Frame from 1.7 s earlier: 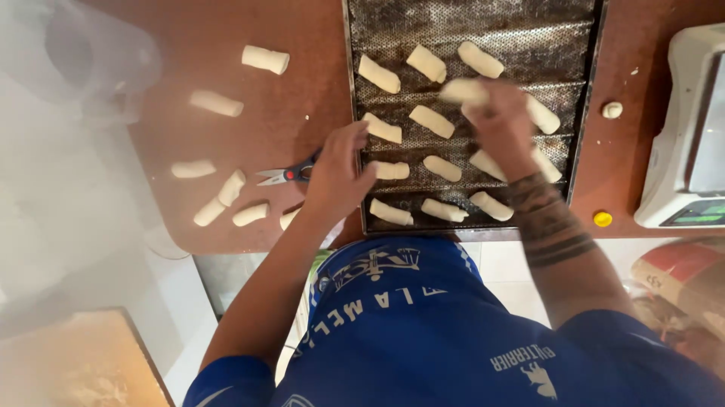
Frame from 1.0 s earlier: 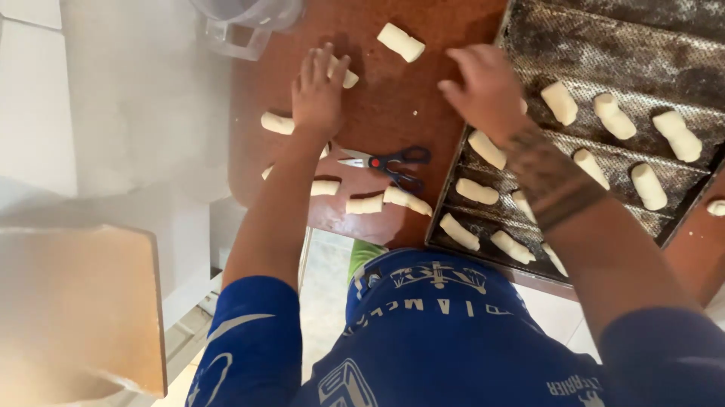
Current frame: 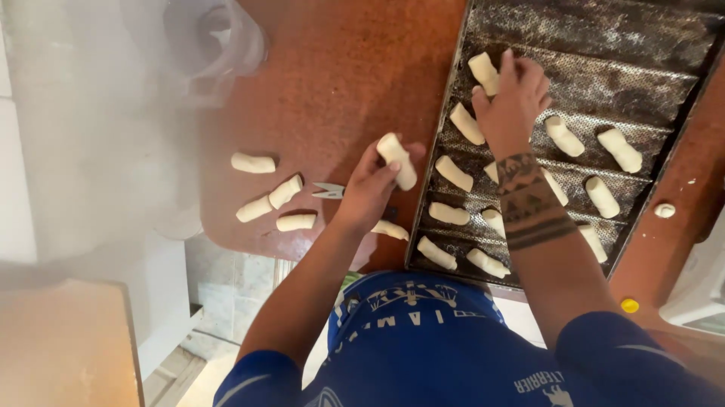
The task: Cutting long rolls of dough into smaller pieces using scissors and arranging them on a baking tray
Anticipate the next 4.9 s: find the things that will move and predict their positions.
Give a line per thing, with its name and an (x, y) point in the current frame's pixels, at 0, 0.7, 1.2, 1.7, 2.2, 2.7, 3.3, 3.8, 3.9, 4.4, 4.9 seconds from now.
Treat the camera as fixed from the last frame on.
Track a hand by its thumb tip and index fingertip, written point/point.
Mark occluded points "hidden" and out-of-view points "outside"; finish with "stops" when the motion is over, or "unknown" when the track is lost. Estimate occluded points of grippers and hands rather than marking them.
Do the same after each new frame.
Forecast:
short dough piece: (397, 161) (541, 81) stops
short dough piece: (285, 191) (285, 191) (285, 191) (276, 199) (398, 169) (597, 91) stops
short dough piece: (254, 209) (254, 209) (259, 210) (265, 211) (290, 220) (377, 235) (448, 212) (606, 141) (631, 117) (650, 94) hidden
left hand: (399, 165)/(399, 142) (409, 191)/(408, 172) (269, 199)/(259, 170) (266, 220)/(257, 198) (306, 224)/(295, 208) (395, 239)/(388, 238) (456, 207)/(450, 194) (457, 202)/(456, 193) (433, 209)/(438, 205) (394, 224)/(397, 215) (325, 252)/(322, 233)
right hand: (476, 91)/(494, 66) (542, 89)/(551, 82) (540, 78)/(556, 81) (294, 201)/(277, 186) (400, 190)/(396, 158) (592, 101)/(607, 89) (551, 147)/(544, 168) (589, 150)/(590, 159) (618, 123)/(629, 120) (644, 106)/(663, 86) (580, 119)/(581, 130)

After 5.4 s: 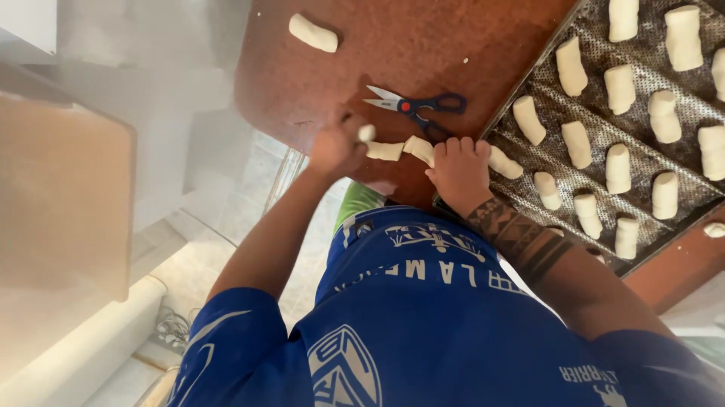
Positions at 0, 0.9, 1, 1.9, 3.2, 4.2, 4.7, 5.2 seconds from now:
short dough piece: (313, 33) (313, 33) (313, 33) (313, 33) (313, 33) (313, 33) (322, 39) (483, 87)
short dough piece: (365, 133) (394, 153) (399, 157) (448, 117) (504, 112) outside outside outside
short dough piece: (384, 150) (412, 156) (416, 160) (461, 126) outside stops
short dough piece: (423, 151) outside outside outside stops
left hand: (364, 145)/(365, 127) (418, 176)/(400, 142) (412, 175)/(405, 126) (468, 129)/(461, 118) (505, 106)/(505, 87) (396, 120)/(405, 117) (309, 55)/(322, 19) (494, 95)/(501, 57)
right hand: (429, 175)/(445, 156) (661, 12)/outside outside outside (629, 77)/(606, 83) outside outside (544, 114)/(529, 98)

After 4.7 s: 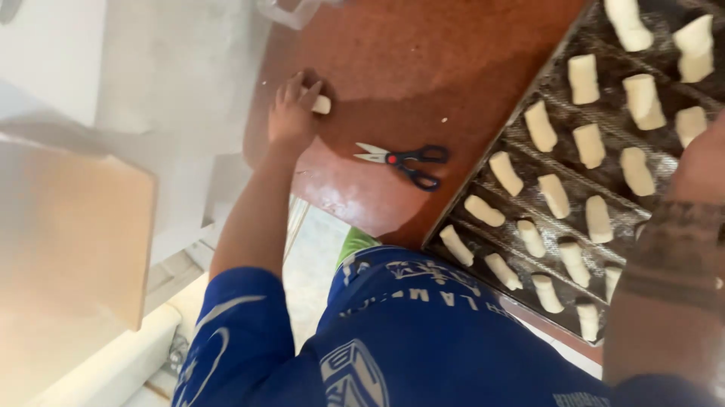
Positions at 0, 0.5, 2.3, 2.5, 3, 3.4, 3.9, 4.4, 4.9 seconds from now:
short dough piece: (315, 103) (453, 148) outside outside outside hidden hidden hidden hidden
left hand: (304, 116)/(315, 86) (455, 157)/(463, 123) (357, 187)/(352, 179) (358, 190)/(354, 183) (285, 230)/(286, 225) unknown
right hand: outside/(718, 90) (505, 172)/(492, 157) (640, 307)/(643, 298) (554, 357)/(568, 358) (362, 395)/(362, 392) outside/(344, 406) outside outside outside

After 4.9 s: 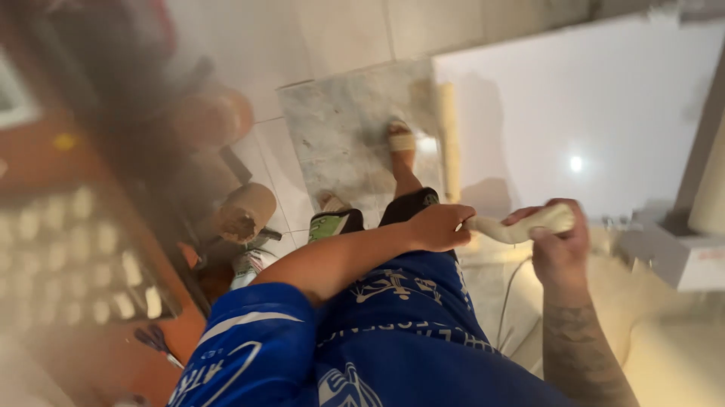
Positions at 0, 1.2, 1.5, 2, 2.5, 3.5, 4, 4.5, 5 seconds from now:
dark-handled scissors: (156, 343) (156, 343) (164, 350) (169, 351) (212, 395) (198, 393) (187, 378) (167, 385) (158, 379)
long dough roll: (512, 231) (179, 369) (187, 370) (192, 371) (181, 379) (190, 366) (161, 365) (163, 357) hidden
left hand: (464, 233)/(462, 231) (204, 397)/(197, 393) (236, 391)/(227, 396) (223, 379)/(215, 382) (212, 392)/(206, 390) (207, 374)/(191, 377) (205, 384)/(183, 389) (189, 359)/(178, 360) (176, 380)/(164, 379)
right hand: (526, 230)/(541, 210) (152, 354)/(137, 356) (148, 349)/(128, 356) (171, 362)/(161, 348) outside/(222, 392) (200, 406)/(210, 392) (199, 385)/(199, 376) (172, 391)/(187, 374) (174, 380)/(176, 370)

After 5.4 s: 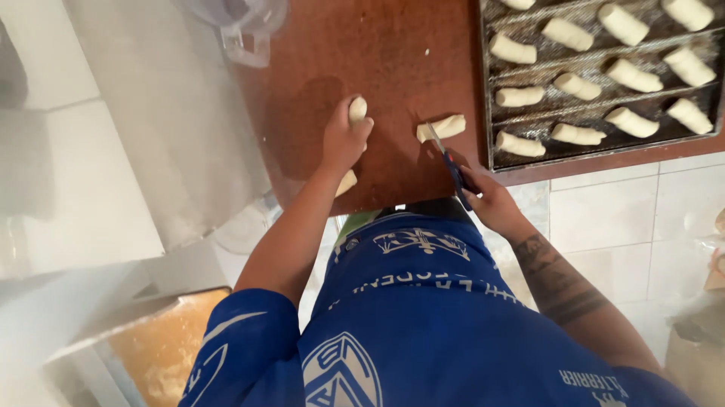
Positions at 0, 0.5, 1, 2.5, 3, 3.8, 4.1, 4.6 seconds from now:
dark-handled scissors: (449, 164) (418, 60) (399, 45) stops
short dough piece: (442, 128) (442, 128) (435, 134) outside outside outside stops
short dough piece: (358, 110) (361, 92) (361, 92) (361, 92) (361, 92) (370, 73) outside outside
short dough piece: (343, 152) (343, 152) (343, 152) (343, 152) (343, 152) (328, 160) (344, 176) (368, 158)
left hand: (370, 124)/(359, 96) (402, 146)/(404, 127) (427, 146)/(423, 118) (402, 152)/(411, 157) (386, 165)/(389, 162) (335, 171)/(318, 156) (345, 193)/(337, 178) (371, 179)/(351, 170)
right hand: (455, 194)/(456, 166) (424, 91)/(439, 65) (420, 98)/(423, 97) outside outside (378, 77)/(369, 67) outside outside

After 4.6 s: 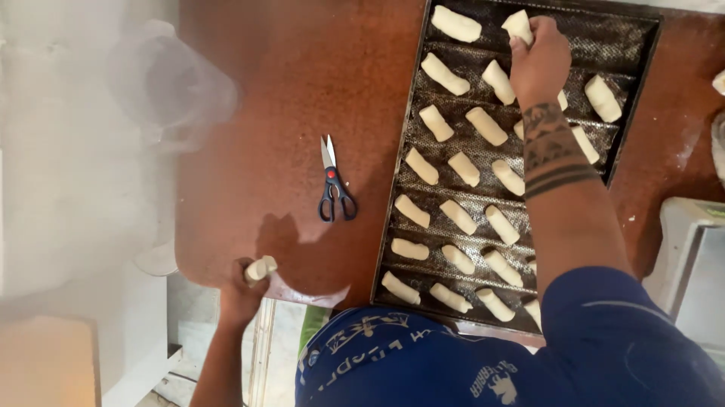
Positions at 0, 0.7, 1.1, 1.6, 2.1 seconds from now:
short dough piece: (266, 265) (413, 216) (527, 142) (573, 27) (608, 58)
short dough piece: (255, 271) (384, 203) (379, 210) (369, 236) (452, 212)
left hand: (267, 280)/(254, 265) (400, 207)/(393, 197) (399, 213)/(392, 211) (390, 236)/(385, 228) (461, 214)/(458, 182)
right hand: (514, 38)/(525, 32) (411, 231)/(407, 198) (499, 158)/(521, 138) (561, 40)/(575, 29) (479, 204)/(453, 207)

